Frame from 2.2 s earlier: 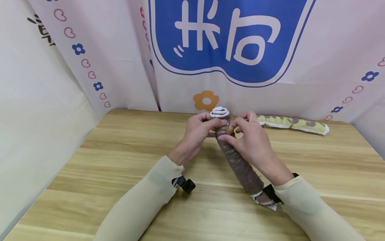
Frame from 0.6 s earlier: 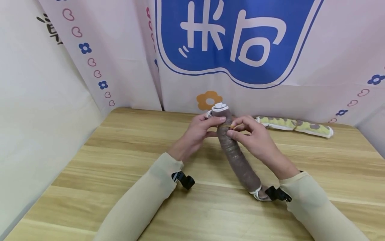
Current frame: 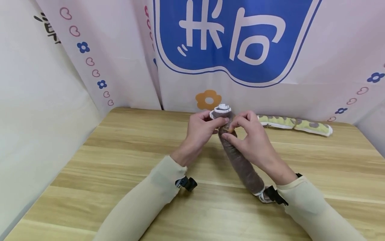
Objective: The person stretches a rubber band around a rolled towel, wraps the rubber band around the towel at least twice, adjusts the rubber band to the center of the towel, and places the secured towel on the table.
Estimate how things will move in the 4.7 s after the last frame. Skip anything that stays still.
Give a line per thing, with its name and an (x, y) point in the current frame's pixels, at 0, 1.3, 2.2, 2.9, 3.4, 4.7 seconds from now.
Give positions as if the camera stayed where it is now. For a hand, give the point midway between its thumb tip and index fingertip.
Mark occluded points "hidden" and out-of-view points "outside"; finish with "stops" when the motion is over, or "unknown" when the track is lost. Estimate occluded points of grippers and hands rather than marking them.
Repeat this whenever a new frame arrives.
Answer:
brown rolled towel with white trim: (237, 157) (226, 153) (228, 155) (218, 157) (225, 159) (228, 156)
thin yellow rubber band: (227, 131) (224, 125) (224, 134) (224, 130) (221, 137) (231, 126)

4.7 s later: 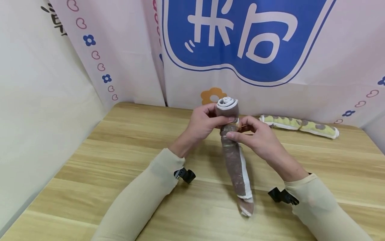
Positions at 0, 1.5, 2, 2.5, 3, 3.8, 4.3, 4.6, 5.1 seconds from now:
brown rolled towel with white trim: (233, 155) (236, 146) (224, 149) (228, 149) (225, 147) (229, 145) (229, 139) stops
thin yellow rubber band: (237, 125) (236, 122) (233, 124) (233, 127) (228, 128) (230, 129) (233, 124) (235, 126) (229, 131)

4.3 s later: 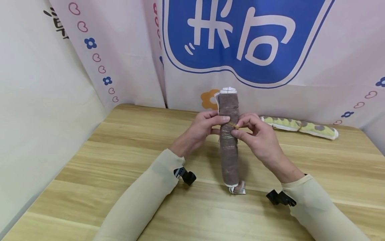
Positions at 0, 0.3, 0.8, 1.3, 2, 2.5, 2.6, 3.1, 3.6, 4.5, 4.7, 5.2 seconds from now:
thin yellow rubber band: (233, 125) (234, 127) (229, 132) (232, 131) (231, 123) (234, 123) (235, 126) (226, 131) (234, 131) (237, 128) (233, 130) (233, 130)
right hand: (230, 130) (229, 130) (226, 136) (226, 135) (229, 128) (228, 128) (227, 131) (223, 137) (228, 136) stops

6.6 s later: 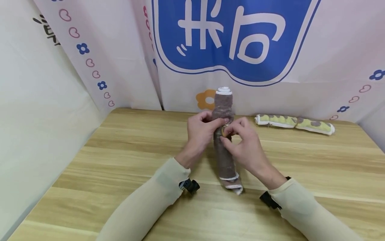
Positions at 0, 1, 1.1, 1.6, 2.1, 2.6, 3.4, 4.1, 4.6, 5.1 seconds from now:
brown rolled towel with white trim: (221, 139) (218, 140) (217, 140) (221, 137) (220, 137) (220, 135) (219, 135) (223, 131) (222, 137) (222, 134)
right hand: (218, 137) (221, 130) (220, 131) (220, 134) (219, 135) (224, 131) (220, 134) (221, 132) (223, 136) (224, 132)

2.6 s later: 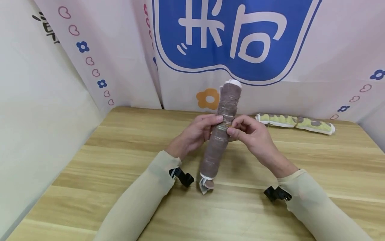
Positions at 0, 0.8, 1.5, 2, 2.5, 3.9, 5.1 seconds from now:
brown rolled towel with white trim: (220, 134) (220, 134) (223, 130) (222, 136) (222, 134) (226, 128) (223, 130)

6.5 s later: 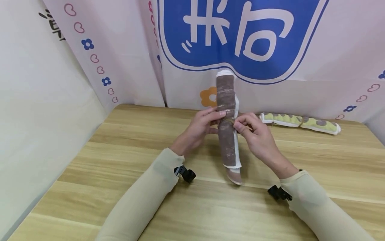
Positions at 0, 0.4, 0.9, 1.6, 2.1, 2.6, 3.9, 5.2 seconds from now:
brown rolled towel with white trim: (227, 125) (227, 130) (226, 130) (229, 122) (227, 117) (227, 116) (231, 121) (232, 129)
thin yellow rubber band: (230, 120) (233, 126) (227, 128) (229, 122) (227, 117) (227, 116) (236, 124) (236, 130)
left hand: (221, 112) (224, 117) (224, 119) (222, 110) (217, 105) (218, 106) (210, 117) (209, 127)
right hand: (230, 125) (226, 131) (224, 133) (232, 123) (229, 122) (230, 126) (242, 128) (246, 131)

